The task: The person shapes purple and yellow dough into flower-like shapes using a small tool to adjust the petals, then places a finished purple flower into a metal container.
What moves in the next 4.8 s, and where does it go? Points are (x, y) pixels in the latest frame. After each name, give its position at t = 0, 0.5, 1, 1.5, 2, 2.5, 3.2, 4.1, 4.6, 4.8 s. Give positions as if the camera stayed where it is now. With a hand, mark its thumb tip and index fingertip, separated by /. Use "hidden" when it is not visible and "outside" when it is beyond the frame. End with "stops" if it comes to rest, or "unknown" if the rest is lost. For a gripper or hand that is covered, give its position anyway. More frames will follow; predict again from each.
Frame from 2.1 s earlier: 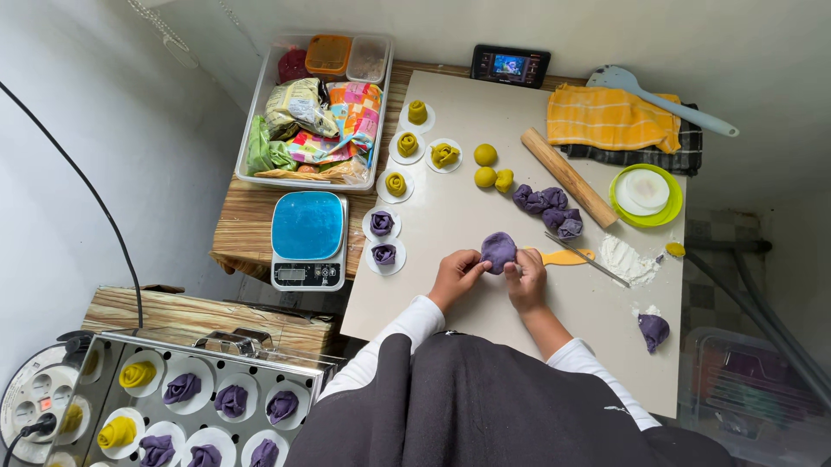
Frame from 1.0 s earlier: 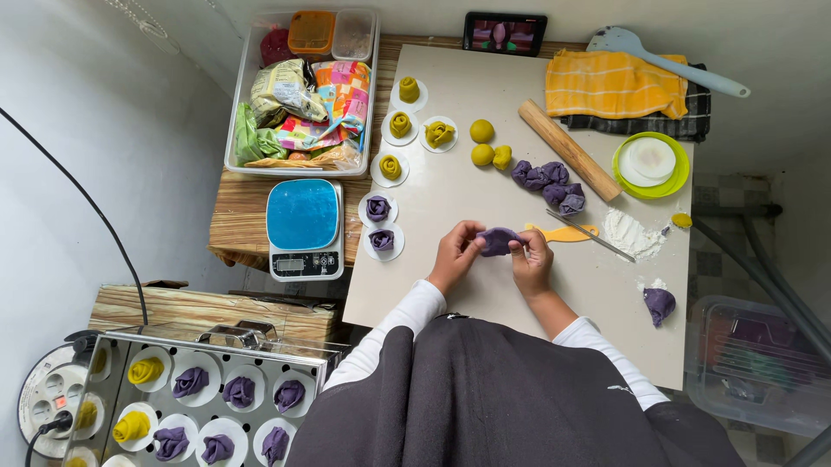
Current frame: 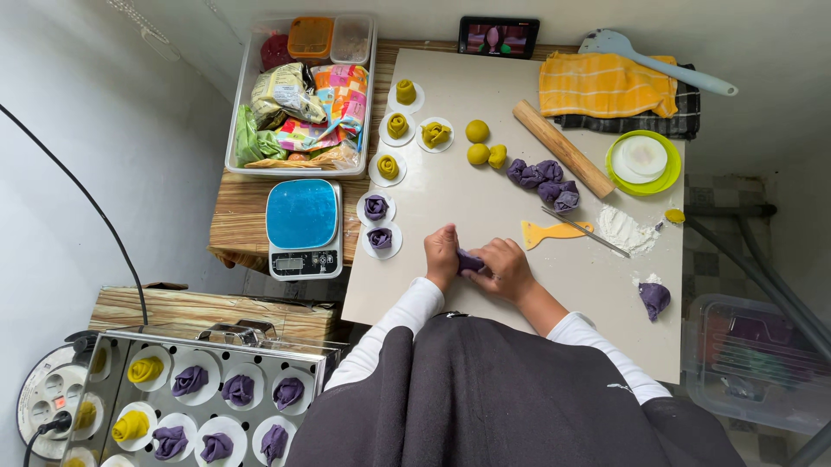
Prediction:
flattened purple dough piece: (470, 262) (489, 246) (487, 251) (479, 246) (475, 266) (462, 266) (465, 269) (479, 253) (467, 270) (468, 270)
left hand: (450, 223)/(455, 250) (495, 251)/(483, 257) (491, 248)/(487, 254) (475, 236)/(479, 234) (469, 234)/(470, 244) (438, 227)/(450, 252) (443, 225)/(452, 237) (464, 241)/(465, 255) (454, 233)/(451, 257) (453, 233)/(451, 257)
right hand: (461, 272)/(471, 256) (503, 239)/(498, 240) (502, 244)/(493, 241) (485, 250)/(495, 258) (470, 267)/(484, 270) (457, 276)/(466, 271) (457, 279)/(467, 266) (480, 262)/(484, 260) (459, 276)/(470, 271) (458, 275)/(466, 270)

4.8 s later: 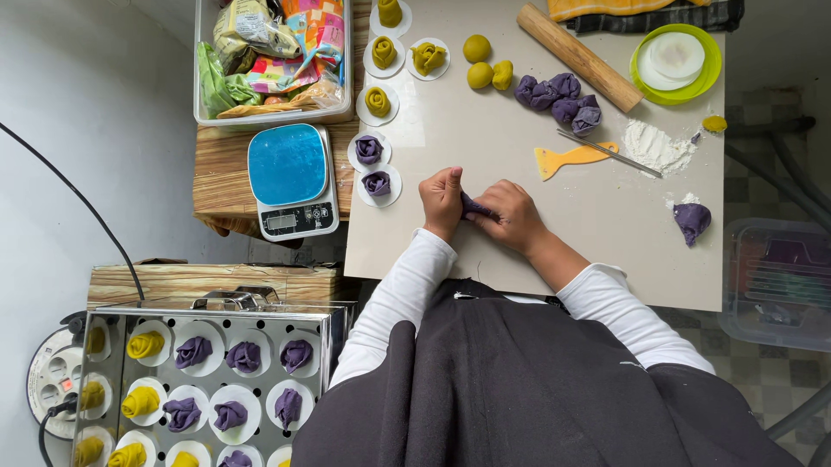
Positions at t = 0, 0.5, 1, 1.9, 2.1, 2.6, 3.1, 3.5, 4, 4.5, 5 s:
flattened purple dough piece: (476, 208) (504, 187) (498, 186) (511, 179) (511, 178) (510, 180) (507, 182) (508, 184) (507, 183) (511, 186) (505, 182)
left hand: (456, 167)/(456, 197) (491, 181)/(484, 197) (484, 172)/(483, 170) (485, 181)/(484, 194) (490, 182)/(485, 193) (489, 184)/(483, 196) (485, 183)/(485, 204) (493, 182)/(482, 201) (488, 176)/(481, 199) (499, 178)/(495, 190) (489, 174)/(488, 191)
right hand: (466, 214)/(474, 208) (502, 181)/(506, 191) (489, 187)/(498, 189) (526, 167)/(521, 172) (525, 165)/(521, 173) (525, 167)/(520, 177) (522, 168)/(515, 178) (524, 169)/(517, 183) (516, 169)/(513, 181) (520, 174)/(518, 185) (512, 169)/(510, 177)

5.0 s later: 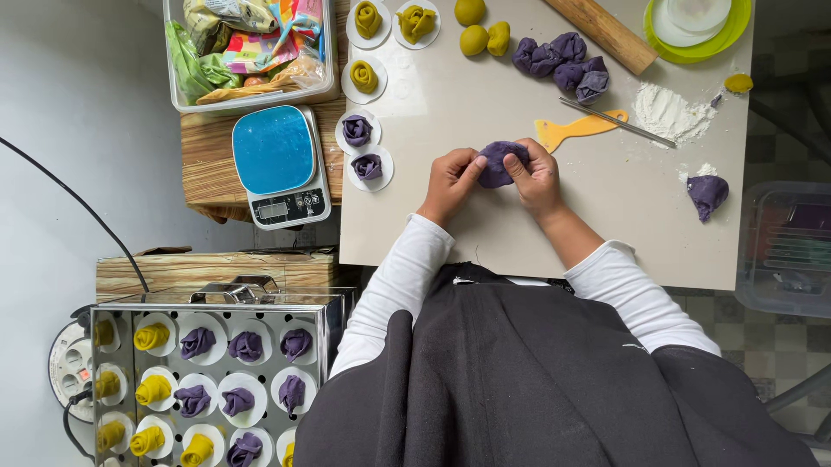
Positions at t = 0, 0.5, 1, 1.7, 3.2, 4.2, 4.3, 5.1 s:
flattened purple dough piece: (500, 163) (492, 162) (486, 161) (477, 165) (484, 171) (486, 166) (486, 167) (491, 161)
left hand: (483, 156)/(482, 175) (484, 156)/(480, 162) (470, 147)/(475, 159) (482, 156)/(480, 155) (476, 154)/(489, 151) (489, 164)/(489, 160) stops
right hand: (507, 150)/(506, 158) (500, 150)/(496, 153) (500, 158)/(500, 139) (496, 161)/(497, 152) (502, 159)/(514, 131) (498, 154)/(498, 158) stops

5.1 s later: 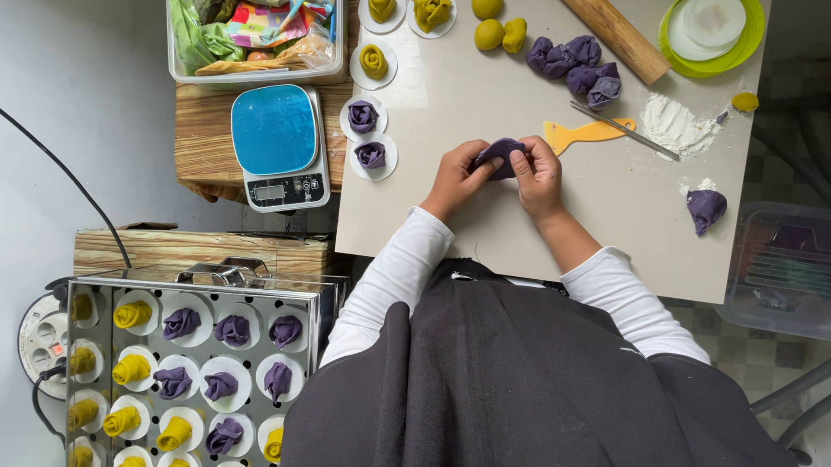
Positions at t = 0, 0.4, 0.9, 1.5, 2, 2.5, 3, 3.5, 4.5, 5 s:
left hand: (499, 161)/(495, 162) (505, 166)/(502, 151) (494, 156)/(493, 162) (489, 151)/(490, 164) (509, 166)/(504, 157) (494, 154)/(491, 164) (483, 144)/(480, 157) (487, 140)/(476, 164) (494, 150)/(487, 149) (489, 143)/(487, 148)
right hand: (518, 149)/(511, 154) (511, 150)/(510, 158) (506, 153)/(507, 158) (510, 152)/(514, 166) (506, 157)/(509, 168) (501, 157)/(502, 151) (496, 156)/(500, 152) (518, 141)/(511, 147) (497, 147)/(501, 131) (501, 148)/(502, 153)

